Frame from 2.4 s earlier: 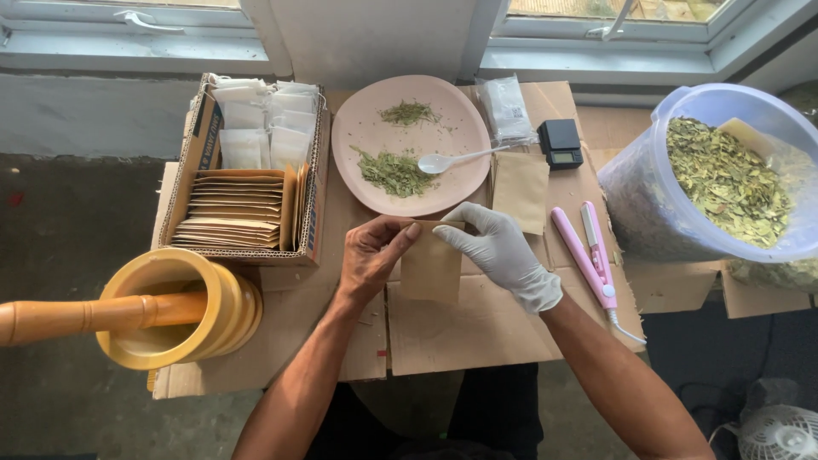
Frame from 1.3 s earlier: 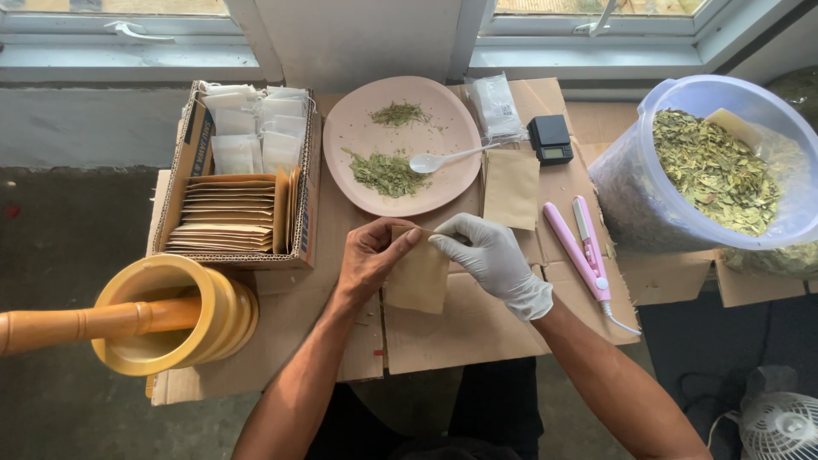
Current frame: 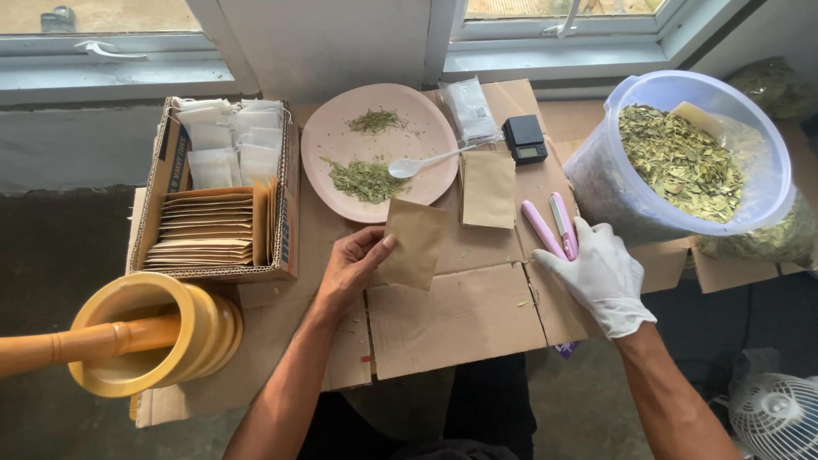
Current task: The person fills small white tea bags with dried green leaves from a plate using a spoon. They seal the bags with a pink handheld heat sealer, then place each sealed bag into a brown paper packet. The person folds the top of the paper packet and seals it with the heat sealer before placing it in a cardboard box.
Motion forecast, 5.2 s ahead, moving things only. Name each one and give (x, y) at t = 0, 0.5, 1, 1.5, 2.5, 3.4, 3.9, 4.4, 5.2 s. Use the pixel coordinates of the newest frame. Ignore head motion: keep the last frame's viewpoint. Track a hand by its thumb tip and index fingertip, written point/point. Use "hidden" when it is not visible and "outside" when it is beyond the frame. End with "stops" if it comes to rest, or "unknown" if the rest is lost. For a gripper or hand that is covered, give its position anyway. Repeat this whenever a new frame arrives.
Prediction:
brown paper packet: (412, 244) (413, 242) (418, 247) (419, 248) (411, 267) (407, 268) (412, 260) (414, 256) (420, 250)
pink handheld heat sealer: (562, 247) (557, 223) (462, 233) (454, 230) (439, 244) (435, 248) (438, 242) (443, 237) (448, 233)
left hand: (393, 237)/(401, 234) (392, 234)/(401, 231) (400, 240)/(408, 235) (400, 242)/(408, 234) (411, 252)/(415, 225) (411, 255)/(411, 236) (419, 258)/(419, 228) (424, 250)/(424, 224) (417, 255)/(420, 235)
right hand: (531, 256)/(577, 224) (550, 237)/(555, 198) (439, 257)/(442, 210) (440, 250)/(441, 220) (430, 261)/(429, 240) (427, 268)/(427, 242) (434, 257)/(440, 238) (441, 252)/(443, 227) (443, 250)/(447, 227)

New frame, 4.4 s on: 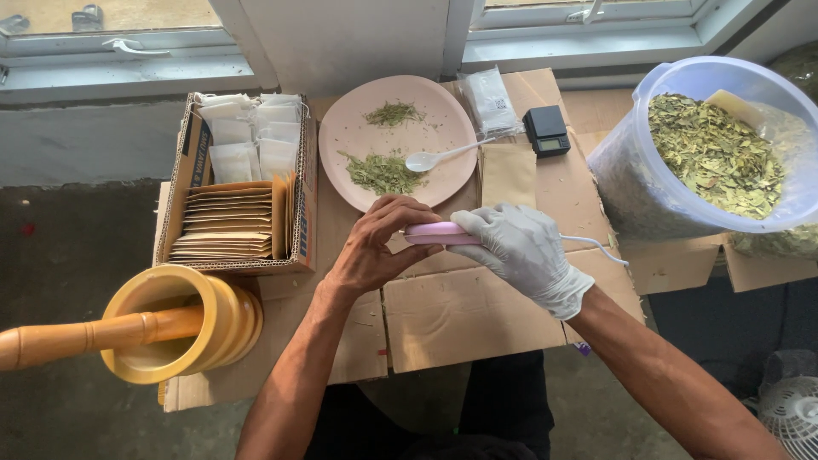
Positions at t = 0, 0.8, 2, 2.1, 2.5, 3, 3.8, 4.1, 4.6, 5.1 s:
left hand: (440, 247)/(440, 221) (433, 252)/(436, 231) (443, 268)/(447, 220) (442, 258)/(443, 228) (441, 259)/(440, 230) (446, 260)/(446, 232) (441, 258)/(440, 230) (432, 252)/(430, 224) (412, 232)/(424, 230) (413, 235)/(428, 232)
right hand: (457, 249)/(459, 223) (459, 246)/(464, 224) (463, 254)/(467, 232) (461, 256)/(464, 234) (455, 260)/(462, 238) (460, 262)/(467, 239) (459, 259)/(462, 238) (461, 249)/(467, 229) (462, 247)/(467, 223) (460, 251)/(460, 226)

